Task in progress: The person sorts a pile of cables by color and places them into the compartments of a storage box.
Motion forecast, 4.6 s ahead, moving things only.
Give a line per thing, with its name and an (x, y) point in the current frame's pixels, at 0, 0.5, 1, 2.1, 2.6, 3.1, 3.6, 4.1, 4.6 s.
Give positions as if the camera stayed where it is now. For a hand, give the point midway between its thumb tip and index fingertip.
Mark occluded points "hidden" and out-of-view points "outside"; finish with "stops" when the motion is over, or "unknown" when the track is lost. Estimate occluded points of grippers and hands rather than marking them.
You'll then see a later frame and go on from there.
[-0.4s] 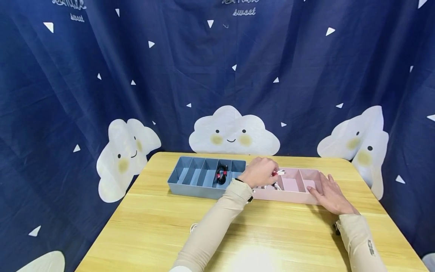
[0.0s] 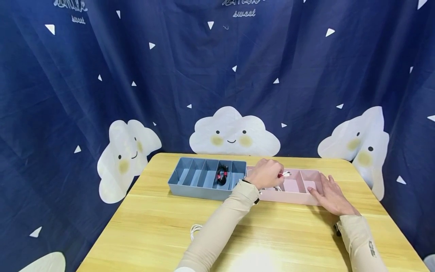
white cable with red tie: (283, 175) (286, 175) (288, 176) (292, 180) (294, 182) (295, 183) (294, 186) stops
left hand: (279, 178) (282, 178) (285, 180) (288, 184) (291, 185) (291, 186) (291, 186) (288, 183) (282, 179)

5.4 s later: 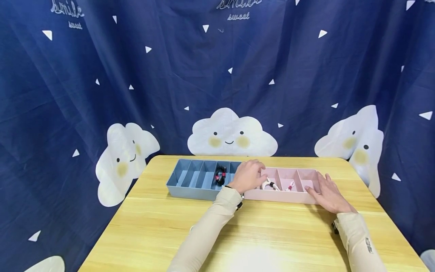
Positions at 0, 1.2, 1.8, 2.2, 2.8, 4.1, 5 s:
left hand: (264, 173) (233, 181) (220, 192) (212, 200) (204, 217) (201, 241) (203, 235)

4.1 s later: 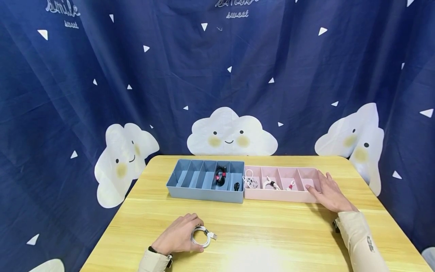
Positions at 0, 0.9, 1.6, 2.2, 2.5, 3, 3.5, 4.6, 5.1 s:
coiled white cable with black tie: (203, 236) (203, 232) (206, 229) (209, 227) (210, 225) (215, 217) (221, 206) (238, 187) (246, 180)
left hand: (202, 241) (204, 236) (206, 232) (209, 230) (210, 228) (215, 219) (221, 208) (239, 189) (247, 182)

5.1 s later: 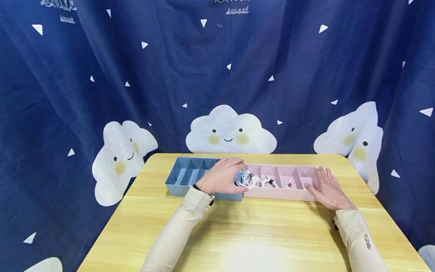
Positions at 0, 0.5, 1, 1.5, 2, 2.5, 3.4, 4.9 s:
coiled white cable with black tie: (245, 179) (251, 177) (256, 174) (261, 173) (267, 171) (273, 171) (282, 170) (294, 172)
left hand: (247, 181) (252, 178) (258, 176) (262, 174) (267, 172) (274, 171) (282, 170) (294, 172)

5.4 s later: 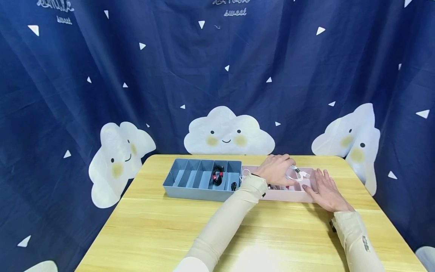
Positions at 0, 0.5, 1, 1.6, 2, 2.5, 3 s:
coiled white cable with black tie: (296, 174) (297, 173) (299, 175) (301, 176) (302, 177) (303, 178) hidden
left hand: (295, 174) (297, 173) (298, 174) (301, 176) stops

